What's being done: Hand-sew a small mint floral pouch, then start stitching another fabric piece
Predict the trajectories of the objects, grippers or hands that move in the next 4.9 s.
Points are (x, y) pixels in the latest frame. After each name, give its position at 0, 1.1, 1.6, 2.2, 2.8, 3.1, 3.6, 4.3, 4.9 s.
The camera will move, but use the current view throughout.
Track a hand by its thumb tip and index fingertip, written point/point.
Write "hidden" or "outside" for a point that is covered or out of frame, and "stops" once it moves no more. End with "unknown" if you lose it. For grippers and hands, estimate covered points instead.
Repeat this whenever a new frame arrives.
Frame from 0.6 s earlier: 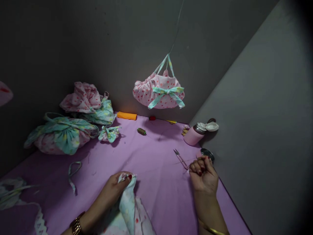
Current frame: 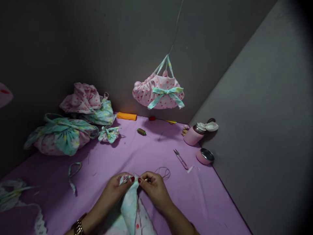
sewing needle with thread: (139, 178) (138, 179) (142, 178) (138, 179) (137, 180) (139, 180) (139, 180) (134, 180) (220, 166)
left hand: (137, 177)/(135, 183) (136, 176)/(135, 181) (135, 176)/(135, 181) (136, 178)/(135, 184) (136, 180)/(133, 187) (137, 179)/(135, 185) (138, 180)/(135, 186) (139, 182)/(129, 188) (137, 179)/(135, 184)
right hand: (138, 179)/(138, 183) (141, 182)/(132, 176) (140, 182)/(132, 178) (139, 183)/(134, 182) (138, 183)/(136, 186) (137, 182)/(137, 184) (139, 182)/(138, 185) (137, 182)/(133, 183) (212, 163)/(219, 166)

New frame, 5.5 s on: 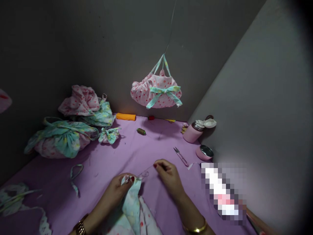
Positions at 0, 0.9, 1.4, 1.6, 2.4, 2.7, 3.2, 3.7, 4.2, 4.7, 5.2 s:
mint and pink floral fabric piece: (132, 209) (135, 204) (136, 206) (136, 209) (134, 208) (134, 208) (135, 216) (137, 220) (136, 219) (136, 222) (137, 222)
sewing needle with thread: (155, 164) (139, 178) (143, 176) (151, 170) (140, 178) (140, 178) (140, 180) stops
left hand: (139, 177)/(137, 182) (138, 179)/(137, 178) (139, 179)/(137, 180) (139, 178)/(136, 183) (139, 178)/(138, 182) (138, 177)/(137, 183) (134, 184)/(140, 184) (135, 187)/(136, 188) stops
right hand: (155, 164)/(154, 166) (139, 181)/(140, 177) (143, 178)/(144, 180) (150, 171)/(149, 174) (144, 182)/(134, 179) (143, 183)/(134, 182) (140, 186)/(136, 180) (140, 185)/(139, 182) stops

